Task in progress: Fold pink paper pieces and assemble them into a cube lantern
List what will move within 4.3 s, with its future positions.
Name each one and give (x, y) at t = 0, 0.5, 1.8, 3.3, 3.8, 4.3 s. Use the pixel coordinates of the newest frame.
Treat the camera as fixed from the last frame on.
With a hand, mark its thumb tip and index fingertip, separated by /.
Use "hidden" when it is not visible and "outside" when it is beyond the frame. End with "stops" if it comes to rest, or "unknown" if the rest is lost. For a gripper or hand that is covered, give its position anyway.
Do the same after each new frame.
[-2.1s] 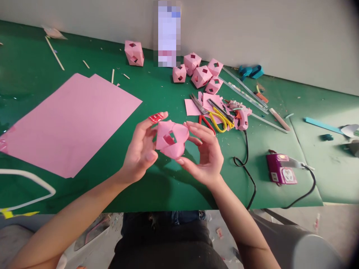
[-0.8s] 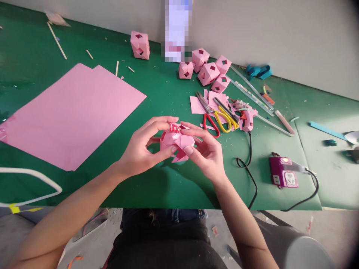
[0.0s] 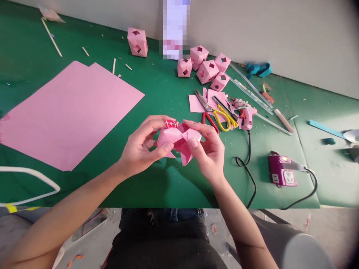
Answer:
pink paper cube lantern: (179, 143) (180, 143) (182, 139) (177, 134) (174, 132) (175, 132)
left hand: (174, 146)/(174, 129) (175, 148)/(174, 131) (176, 156)/(179, 124) (176, 147)/(176, 134) (173, 139)/(173, 122) (174, 140)/(173, 126)
right hand: (188, 139)/(188, 128) (188, 141)/(186, 127) (195, 162)/(200, 115) (191, 139)/(180, 126) (185, 143)/(182, 117) (191, 139)/(179, 122)

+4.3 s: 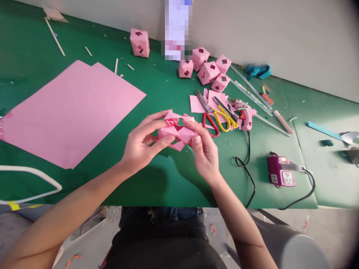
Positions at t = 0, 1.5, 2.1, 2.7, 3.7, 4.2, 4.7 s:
left hand: (176, 139)/(174, 126) (173, 136)/(172, 123) (172, 135)/(173, 121) (166, 131)/(173, 121) (170, 133)/(175, 126) (172, 135)/(176, 128) (168, 132)/(174, 125)
right hand: (193, 138)/(181, 121) (185, 141)/(179, 127) (186, 139)/(179, 123) (190, 139)/(185, 122) (184, 136)/(184, 127) (182, 137)/(184, 128) (181, 141)/(181, 122)

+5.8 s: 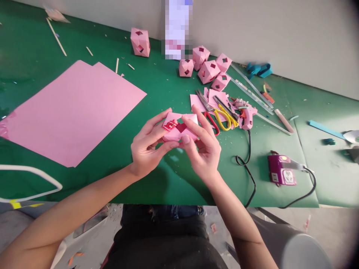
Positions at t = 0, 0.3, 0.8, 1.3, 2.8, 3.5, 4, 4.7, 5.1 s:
pink paper cube lantern: (181, 129) (180, 129) (178, 128) (176, 132) (184, 135) (181, 133) (177, 136) (174, 139) (180, 134)
left hand: (178, 146)/(176, 124) (178, 145)/(176, 125) (176, 145)/(173, 124) (169, 131)/(172, 105) (185, 153)/(182, 135) (185, 164)/(171, 112) (174, 158)/(177, 122) (173, 148)/(177, 122) (175, 144)/(176, 117)
right hand: (183, 137)/(180, 117) (184, 136)/(179, 116) (189, 135)/(180, 113) (182, 141)/(176, 115) (187, 134)/(181, 114) (196, 131)/(186, 111) (186, 141)/(181, 114) (180, 146)/(175, 118) (195, 126)/(183, 120)

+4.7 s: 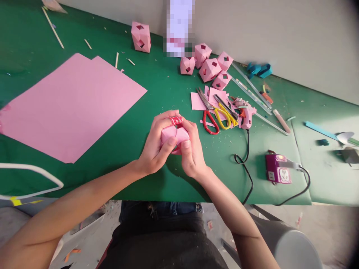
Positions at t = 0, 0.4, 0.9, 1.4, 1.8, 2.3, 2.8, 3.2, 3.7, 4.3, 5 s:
pink paper cube lantern: (176, 137) (181, 131) (177, 127) (178, 129) (173, 132) (174, 128) (170, 125) (166, 120) (176, 126) (176, 127) (173, 126)
left hand: (174, 145)/(179, 120) (176, 141)/(178, 114) (162, 123)/(169, 110) (166, 143)/(170, 105) (159, 122)/(172, 108) (169, 137)/(162, 101) (177, 138)/(172, 105) (177, 136)/(168, 102) (171, 149)/(171, 107) (173, 141)/(179, 115) (178, 140)/(175, 118)
right hand: (181, 144)/(176, 116) (196, 124)/(185, 118) (178, 140)/(178, 111) (188, 133)/(180, 109) (180, 144)/(182, 106) (182, 143)/(186, 107) (177, 147)/(187, 124) (182, 140)/(175, 131) (172, 142)/(170, 139) (171, 139)/(171, 142) (181, 134)/(182, 134)

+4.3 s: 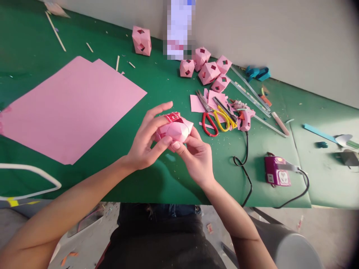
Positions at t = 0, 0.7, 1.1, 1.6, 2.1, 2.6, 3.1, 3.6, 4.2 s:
pink paper cube lantern: (175, 129) (172, 128) (165, 146) (172, 137) (171, 138) (171, 140) (174, 138) (174, 139) (176, 133)
left hand: (172, 143)/(178, 118) (177, 142)/(174, 121) (170, 147)/(181, 128) (172, 149)/(172, 115) (171, 148)/(171, 125) (171, 147)/(171, 123) (173, 145)/(168, 113) (171, 149)/(171, 122) (173, 147)/(168, 116)
right hand: (170, 141)/(170, 144) (179, 136)/(181, 136) (172, 148)/(173, 149) (175, 143)/(177, 133) (175, 143)/(175, 133) (178, 142)/(174, 136) (179, 142)/(179, 133) (178, 142)/(176, 137) (185, 138)/(179, 116)

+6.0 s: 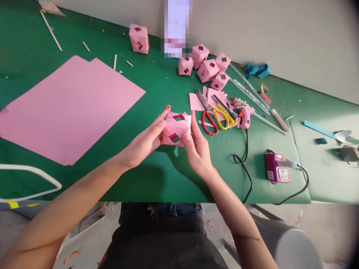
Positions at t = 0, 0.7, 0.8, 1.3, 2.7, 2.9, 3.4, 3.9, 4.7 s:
pink paper cube lantern: (177, 129) (174, 135) (172, 136) (175, 133) (177, 133) (178, 135) (178, 134) (178, 128) (174, 135)
left hand: (162, 124)/(174, 107) (170, 134)/(177, 113) (172, 137)/(180, 113) (172, 149)/(181, 114) (173, 143)/(177, 111) (173, 144)/(179, 113) (175, 151)/(181, 124) (171, 154)/(164, 108) (172, 144)/(177, 117)
right hand: (184, 135)/(192, 108) (187, 138)/(180, 120) (185, 136)/(179, 122) (177, 151)/(185, 121) (186, 143)/(187, 110) (186, 143)/(182, 112) (185, 141)/(182, 113) (185, 142)/(208, 107) (170, 150)/(182, 110)

